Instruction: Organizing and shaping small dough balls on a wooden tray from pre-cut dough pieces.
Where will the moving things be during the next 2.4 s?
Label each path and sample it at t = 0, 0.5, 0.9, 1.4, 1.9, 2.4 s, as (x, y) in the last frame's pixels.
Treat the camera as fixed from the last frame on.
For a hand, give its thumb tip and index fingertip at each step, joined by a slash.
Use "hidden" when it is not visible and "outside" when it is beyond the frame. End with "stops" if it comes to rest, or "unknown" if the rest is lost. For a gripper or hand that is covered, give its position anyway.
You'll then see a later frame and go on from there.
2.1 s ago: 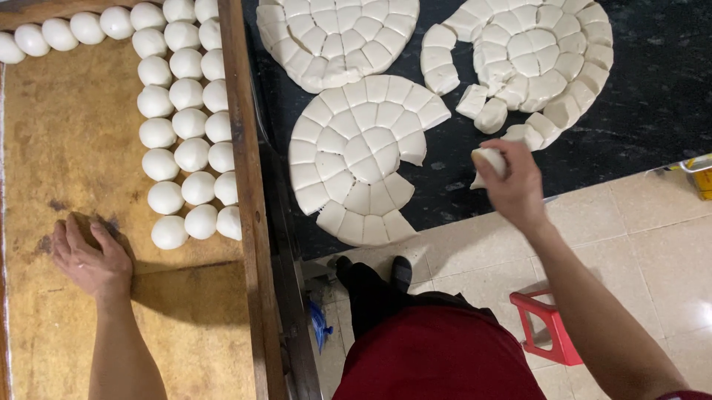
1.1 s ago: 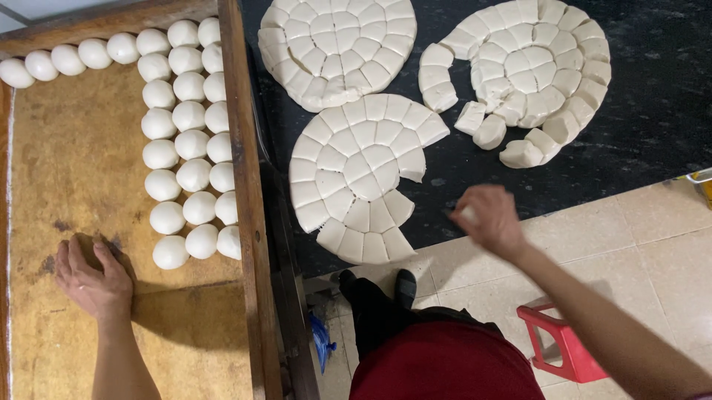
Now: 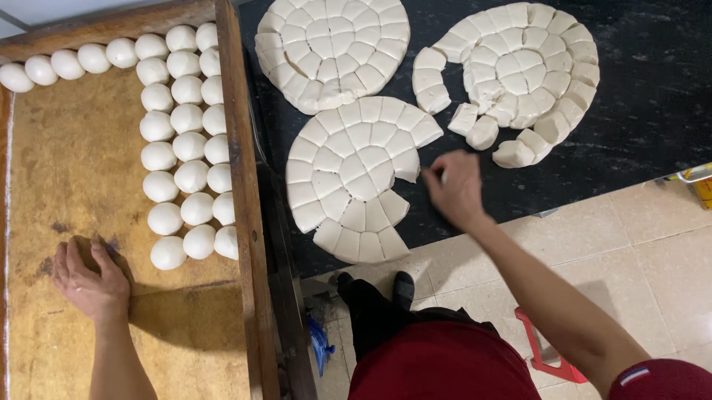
white dough piece: (444, 177) (439, 192) (441, 183) (459, 195) (272, 115) (89, 74)
right hand: (424, 173)/(437, 167) (422, 190)/(431, 185) (422, 180)/(432, 174) (444, 198)/(453, 179) (291, 135)/(281, 97) (135, 86)/(97, 40)

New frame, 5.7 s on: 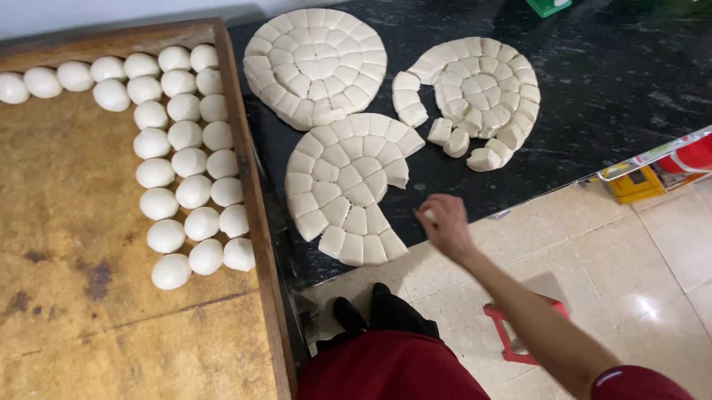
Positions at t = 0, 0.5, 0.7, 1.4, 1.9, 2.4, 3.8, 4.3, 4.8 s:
white dough piece: (429, 214) (435, 205) (427, 172) (446, 203) (452, 178) (427, 188) (78, 103) stops
white dough piece: (397, 172) (397, 172) (397, 172) (397, 172) (397, 172) (397, 172) (397, 172) (410, 177) (433, 173)
right hand: (420, 206)/(427, 202) (424, 199)/(432, 193) (414, 171)/(421, 170) (433, 195)/(442, 190) (436, 175)/(445, 174) (421, 194)/(429, 172) (400, 153)/(406, 149) (403, 177)/(414, 174) (415, 175)/(425, 169)

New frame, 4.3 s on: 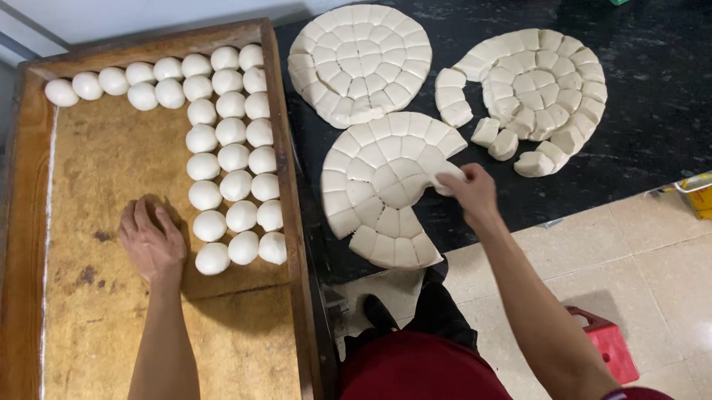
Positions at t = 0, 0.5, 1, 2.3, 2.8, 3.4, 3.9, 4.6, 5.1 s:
white dough piece: (448, 178) (473, 176) (466, 171) (479, 176) (471, 171) (470, 196) (274, 121) (171, 117) (171, 117)
right hand: (441, 177)/(453, 175) (454, 176)/(465, 170) (448, 172)/(463, 168) (459, 177)/(467, 175) (454, 168)/(465, 168) (455, 199)/(469, 181) (278, 141)/(272, 108) (245, 92)/(240, 73) (454, 140)/(465, 148)

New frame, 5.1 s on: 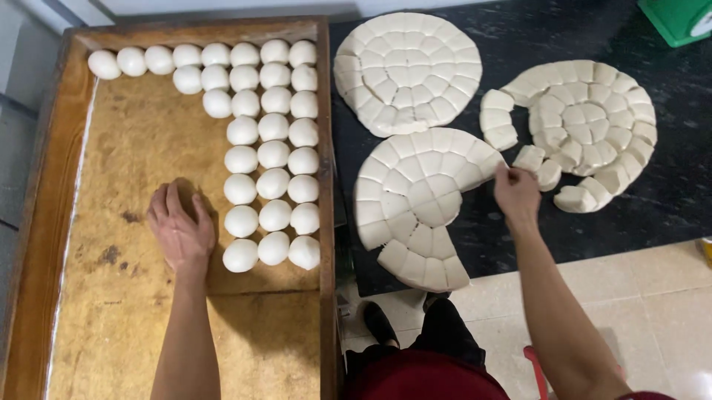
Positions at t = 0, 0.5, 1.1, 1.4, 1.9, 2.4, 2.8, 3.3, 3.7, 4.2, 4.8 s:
white dough piece: (493, 164) (545, 176) (509, 203) (514, 240) (521, 223) (516, 208) (516, 220) (517, 202) (522, 206) (487, 205) (174, 98)
right hand: (496, 164)/(505, 174) (529, 175)/(557, 173) (489, 197)/(505, 196) (501, 229)/(512, 222) (498, 220)/(510, 218) (494, 207)/(505, 206) (494, 217)/(505, 216) (495, 199)/(507, 202) (500, 207)/(510, 204) (478, 212)/(487, 190) (187, 114)/(152, 76)

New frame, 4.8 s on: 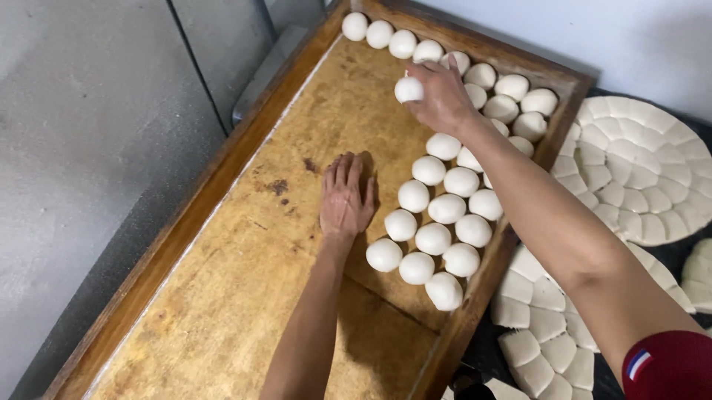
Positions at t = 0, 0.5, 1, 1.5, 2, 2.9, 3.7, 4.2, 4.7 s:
white dough piece: (604, 336) (604, 336) (602, 327) outside outside (635, 387) (664, 363) (646, 372) (666, 392)
right hand: (409, 108)/(407, 63) (588, 179)/(600, 160) (591, 322)/(596, 333) outside (627, 386)/(644, 389) (622, 371)/(639, 379) (647, 347)/(666, 357) (636, 360)/(652, 369) (649, 379)/(685, 381)

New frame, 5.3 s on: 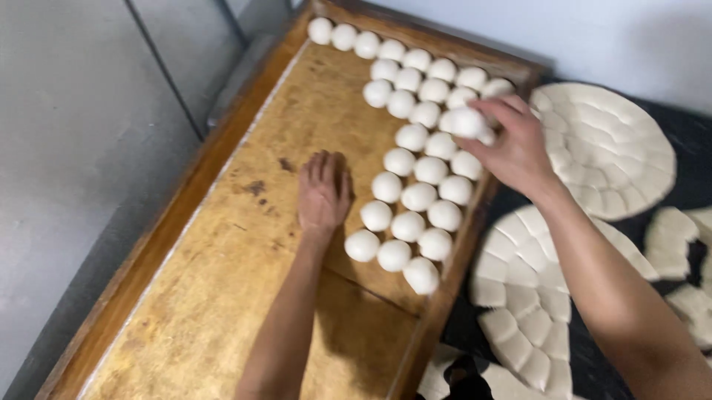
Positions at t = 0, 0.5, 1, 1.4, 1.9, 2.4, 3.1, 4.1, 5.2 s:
white dough piece: (465, 122) (360, 61) (362, 69) stops
white dough piece: (639, 263) (638, 264) (637, 264) (637, 265) outside (634, 326) (627, 381) (654, 354) (637, 354)
right hand: (458, 142)/(470, 109) (363, 76)/(358, 29) (616, 211)/(623, 201) (619, 257)/(631, 268) (709, 323)/outside (613, 314)/(634, 318) (608, 360)/(623, 364) (626, 333)/(642, 339) (611, 340)/(641, 337)

